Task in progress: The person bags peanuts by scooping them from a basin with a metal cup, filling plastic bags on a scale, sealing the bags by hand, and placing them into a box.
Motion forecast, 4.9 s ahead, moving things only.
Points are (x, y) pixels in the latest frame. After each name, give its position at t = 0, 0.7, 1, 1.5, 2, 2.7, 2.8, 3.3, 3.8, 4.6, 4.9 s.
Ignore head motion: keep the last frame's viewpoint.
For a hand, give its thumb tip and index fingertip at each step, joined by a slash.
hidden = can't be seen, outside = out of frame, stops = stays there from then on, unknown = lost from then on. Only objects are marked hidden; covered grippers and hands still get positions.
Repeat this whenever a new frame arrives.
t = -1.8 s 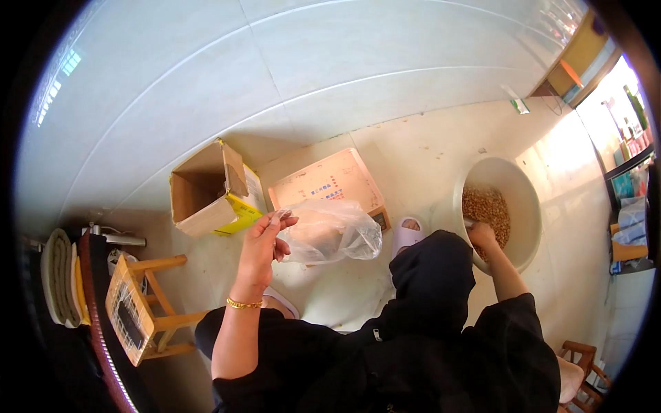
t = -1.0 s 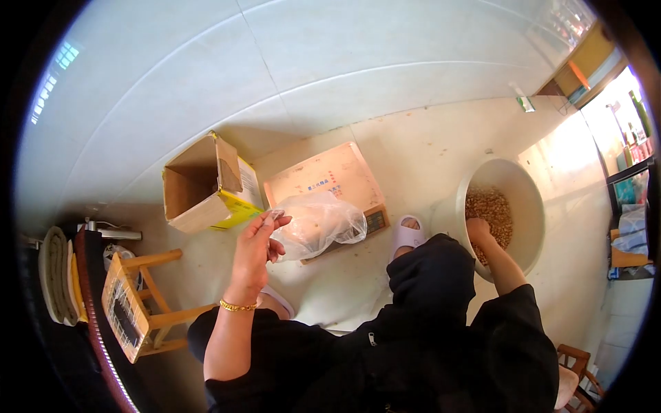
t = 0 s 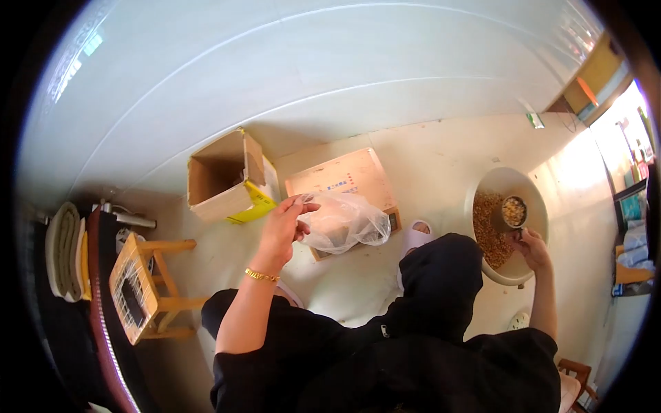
clear plastic bag: (342, 222) (317, 227) (324, 213) (343, 197) (332, 199) (333, 205) (333, 207) (331, 205) (328, 207) (341, 202) (342, 201)
metal cup with handle: (510, 214) (315, 209) (336, 197) (356, 192) (353, 181) (347, 187) (346, 185) (346, 188) (345, 193) (507, 217) (504, 207)
left hand: (301, 199)/(311, 198) (284, 193)/(293, 188) (296, 196)/(304, 189) (316, 201)/(316, 193) (308, 196)/(307, 188) (311, 201)/(311, 193) (311, 201)/(312, 193) (307, 199)/(309, 191) stops
right hand: (523, 228)/(514, 230) (335, 208)/(337, 217) (344, 196)/(349, 205) (349, 199)/(357, 197) (348, 197)/(349, 193) (346, 207)/(350, 202) (346, 210)/(350, 204) (345, 207)/(349, 200) (354, 189)/(359, 194) (516, 215)/(515, 226) (497, 216)/(503, 215)

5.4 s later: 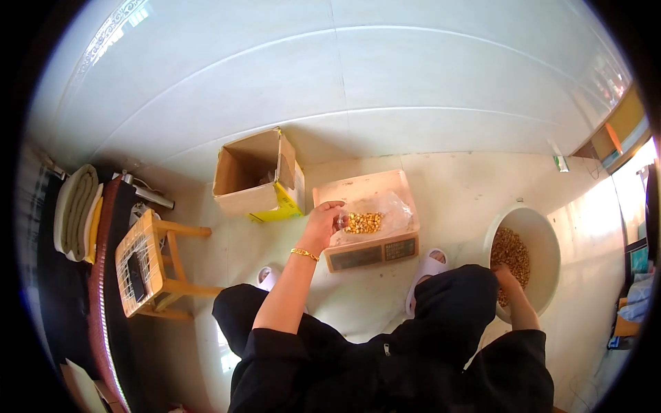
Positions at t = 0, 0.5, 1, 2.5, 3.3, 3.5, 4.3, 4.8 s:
metal cup with handle: (519, 259) (515, 272) (521, 209) (384, 202) (380, 204) (374, 202) (384, 197) (374, 198)
left hand: (339, 210)/(343, 205) (337, 226)/(339, 210) (337, 207)/(342, 199) (327, 203)/(338, 202) stops
right hand: (487, 270)/(489, 276) (525, 281)/(518, 285) (543, 229)/(532, 231) (382, 206)/(389, 202) (384, 202)/(393, 205) (380, 197)/(386, 201) (384, 205)/(386, 203) (391, 190)/(395, 199)

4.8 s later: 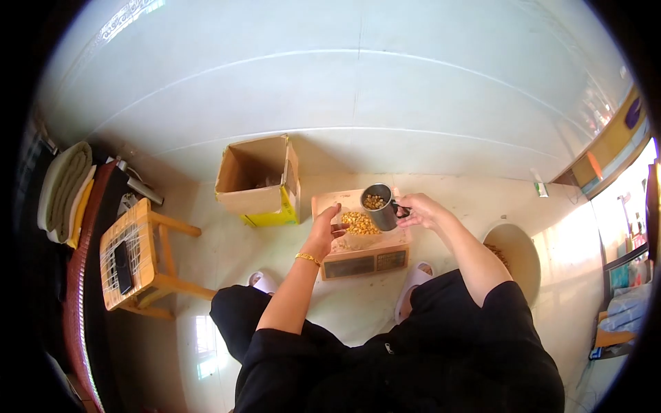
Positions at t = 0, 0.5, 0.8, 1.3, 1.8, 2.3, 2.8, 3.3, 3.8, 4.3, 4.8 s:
metal cup with handle: (379, 206) (406, 191) (403, 185) (385, 191) (391, 193) (385, 196) stops
left hand: (336, 207)/(340, 206) (357, 243)/(355, 236) (358, 325)/(356, 315) (364, 320)/(362, 309) stops
right hand: (396, 200)/(398, 208) (403, 193)/(408, 194) (404, 188)/(409, 188) (394, 199)/(398, 195) (395, 202)/(399, 200) stops

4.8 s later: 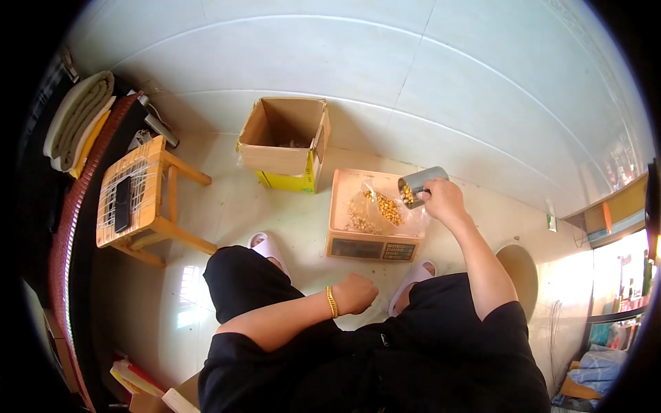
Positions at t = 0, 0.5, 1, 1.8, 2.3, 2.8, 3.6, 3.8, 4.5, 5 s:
metal cup with handle: (421, 186) (421, 188) (424, 192) (507, 289) hidden hidden hidden (485, 295) stops
left hand: (366, 306)/(366, 296) (366, 306)/(366, 295) (367, 305)/(365, 295) (372, 304)/(371, 293) (371, 295)/(371, 284) (394, 238)/(391, 228) (380, 168)/(379, 171) (378, 185)/(375, 185) (384, 193)/(387, 191) (382, 200)/(383, 188)
right hand: (423, 195)/(427, 193) (422, 197)/(426, 195) (433, 196)/(436, 195) (517, 293)/(514, 298) (503, 274)/(502, 272) (420, 194)/(434, 179) (426, 179)/(426, 175) (411, 183)/(414, 170) (385, 190)/(382, 203) (392, 193)/(388, 196)

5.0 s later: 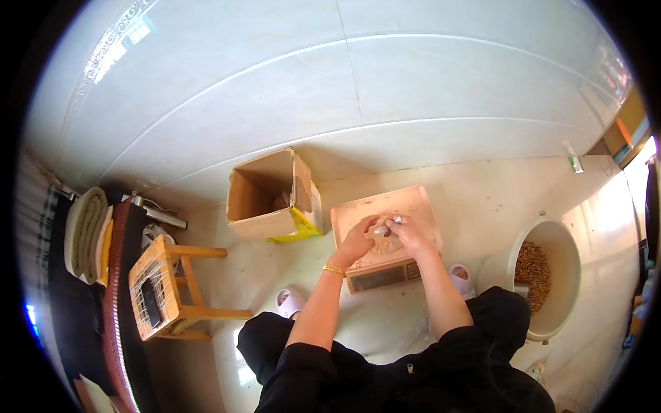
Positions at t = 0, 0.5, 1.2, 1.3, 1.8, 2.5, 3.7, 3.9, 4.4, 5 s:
left hand: (377, 234)/(375, 219) (372, 232)/(369, 234) (357, 230)/(356, 231) (352, 235)/(351, 236) (372, 225)/(372, 228) (383, 238)/(387, 233) (380, 240)/(382, 237) (379, 238)/(380, 237) (366, 243)/(370, 239) (357, 244)/(359, 234)
right hand: (386, 222)/(383, 227) (385, 232)/(383, 228) (402, 233)/(403, 232) (411, 241)/(413, 240) (388, 228)/(387, 227) (389, 231)/(386, 236) (390, 239)/(389, 236) (390, 238)/(389, 239) (391, 241)/(392, 236) (388, 241)/(388, 224)

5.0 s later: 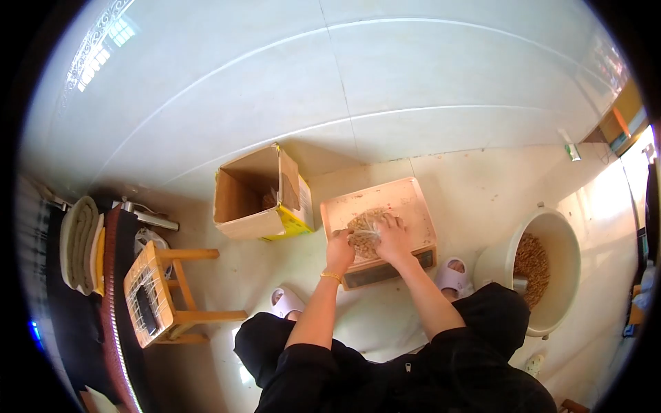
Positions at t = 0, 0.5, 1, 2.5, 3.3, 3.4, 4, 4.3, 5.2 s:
clear plastic bag: (369, 232) (363, 233) (308, 205) (271, 203) (275, 210) (275, 210) hidden hidden hidden
left hand: (349, 241)/(351, 230) (374, 244)/(367, 224) (286, 194)/(283, 193) (288, 203)/(289, 203) (353, 243)/(347, 222) (372, 304)/(373, 282) (342, 309)/(345, 290) stops
right hand: (380, 237)/(380, 219) (373, 236)/(375, 231) (341, 220)/(342, 195) (361, 259)/(359, 249) (371, 230)/(369, 220) (409, 210)/(403, 194) (533, 337)/(530, 338) (472, 344)/(477, 334) (476, 306)/(479, 309)

